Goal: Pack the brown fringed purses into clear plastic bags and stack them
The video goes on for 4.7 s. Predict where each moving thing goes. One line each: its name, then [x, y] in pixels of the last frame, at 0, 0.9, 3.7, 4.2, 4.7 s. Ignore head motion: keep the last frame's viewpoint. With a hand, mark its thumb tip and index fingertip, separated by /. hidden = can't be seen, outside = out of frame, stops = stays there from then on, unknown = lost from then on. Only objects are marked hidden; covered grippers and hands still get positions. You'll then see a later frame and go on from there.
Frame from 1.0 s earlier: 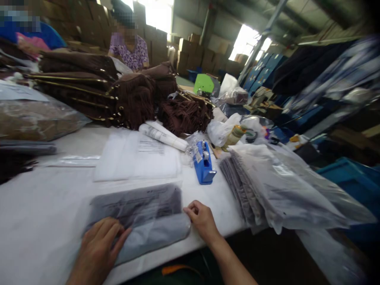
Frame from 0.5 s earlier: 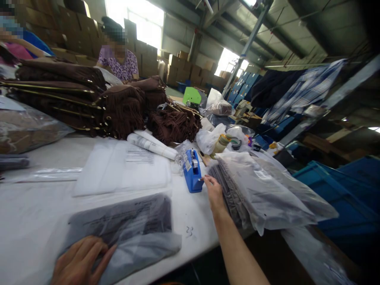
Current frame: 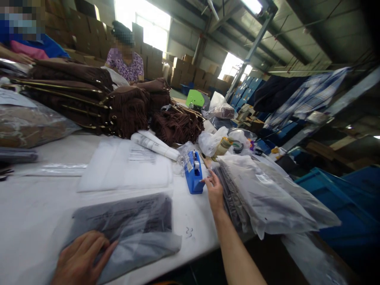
brown fringed purse with tag: hidden outside outside outside [110, 230]
piece of clear tape: [208, 168] [136, 210] hidden hidden hidden
right hand: [207, 179]/[209, 172] [148, 230]/[142, 204] unknown

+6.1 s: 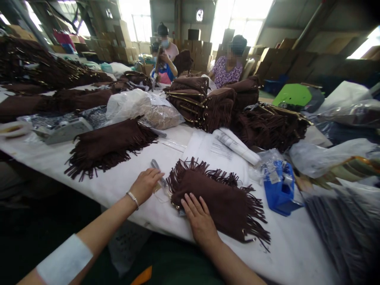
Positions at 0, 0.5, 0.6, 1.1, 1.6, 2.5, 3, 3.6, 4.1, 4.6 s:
left hand: [157, 182]/[164, 179] [166, 230]/[165, 230] [180, 231]/[180, 237] [175, 212]/[175, 218] [159, 186]/[159, 189] [165, 192]/[168, 190] [165, 192]/[173, 195] [184, 179]/[188, 176] [209, 213]/[218, 199] [220, 222]/[248, 222]
right hand: [195, 216]/[182, 202] [195, 215]/[183, 201] [194, 215]/[183, 201] [187, 224]/[183, 205] [185, 223]/[183, 205] [185, 216]/[186, 195] [200, 201]/[190, 187] [193, 223]/[188, 202] [238, 250]/[228, 234] [263, 243]/[246, 231]

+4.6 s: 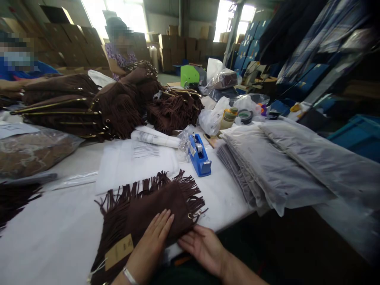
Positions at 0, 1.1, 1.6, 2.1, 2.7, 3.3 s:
brown fringed purse with tag: [145, 222] [143, 231] [143, 228] [136, 214] [138, 226] [144, 228]
left hand: [156, 237]/[175, 217] [32, 259]/[53, 248] [102, 203]/[116, 208] [123, 179]/[136, 185] [146, 244]/[150, 215] outside/[82, 263]
right hand: [193, 223]/[181, 223] [198, 185]/[190, 190] [169, 177]/[161, 191] [153, 168]/[146, 186] [154, 215]/[144, 215] [136, 238]/[125, 219]

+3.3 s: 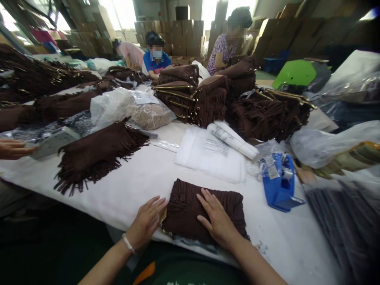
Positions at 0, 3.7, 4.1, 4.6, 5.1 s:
brown fringed purse with tag: [205, 212] [201, 208] [201, 212] [203, 214] [203, 225]
clear plastic bag with printed warning: [211, 154] [210, 162] [206, 167] [203, 195] [203, 216]
left hand: [154, 218]/[166, 204] [192, 162]/[193, 164] [173, 175]/[181, 180] [172, 202]/[176, 204] [161, 227]/[163, 226]

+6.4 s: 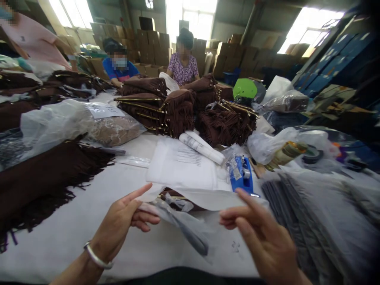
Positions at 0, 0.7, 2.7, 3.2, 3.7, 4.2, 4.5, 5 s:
brown fringed purse with tag: [187, 207] [186, 232] [206, 185] [202, 189] [196, 196] stops
clear plastic bag with printed warning: [193, 212] [187, 243] [206, 183] [202, 188] [196, 196] stops
small clear printed packet: hidden hidden [264, 152] [209, 189] [203, 183] [205, 166] [204, 164] [197, 167]
left hand: [146, 200]/[148, 188] outside/[148, 266] unknown
right hand: [238, 223]/[239, 191] [193, 262]/[182, 254] [272, 150]/[269, 152] [227, 189]/[224, 193] [218, 178]/[216, 185] [217, 159]/[215, 164] [225, 156]/[222, 157] [241, 145]/[237, 142]

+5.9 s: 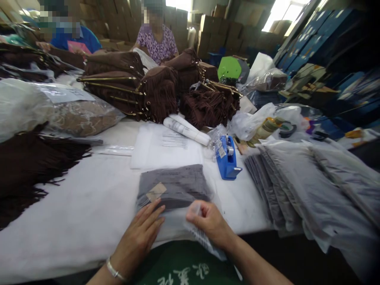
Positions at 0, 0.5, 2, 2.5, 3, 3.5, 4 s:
clear plastic bag with printed warning: [173, 199] [175, 199] [172, 193] [173, 191] [172, 188] [173, 188] [170, 190]
small clear printed packet: [203, 234] [182, 194] [172, 188] [173, 186] [175, 184] [175, 183] [173, 186]
left hand: [158, 226]/[167, 219] [154, 224]/[163, 212] [132, 208]/[135, 204] [173, 198]/[169, 200] [172, 200]/[169, 198] [172, 198]/[169, 198] [168, 197]/[166, 199]
right hand: [188, 216]/[190, 220] [177, 200]/[182, 180] [211, 203]/[207, 205] [208, 196]/[212, 206] [245, 163]/[237, 164] [245, 162]/[242, 157] [227, 180]/[235, 165]

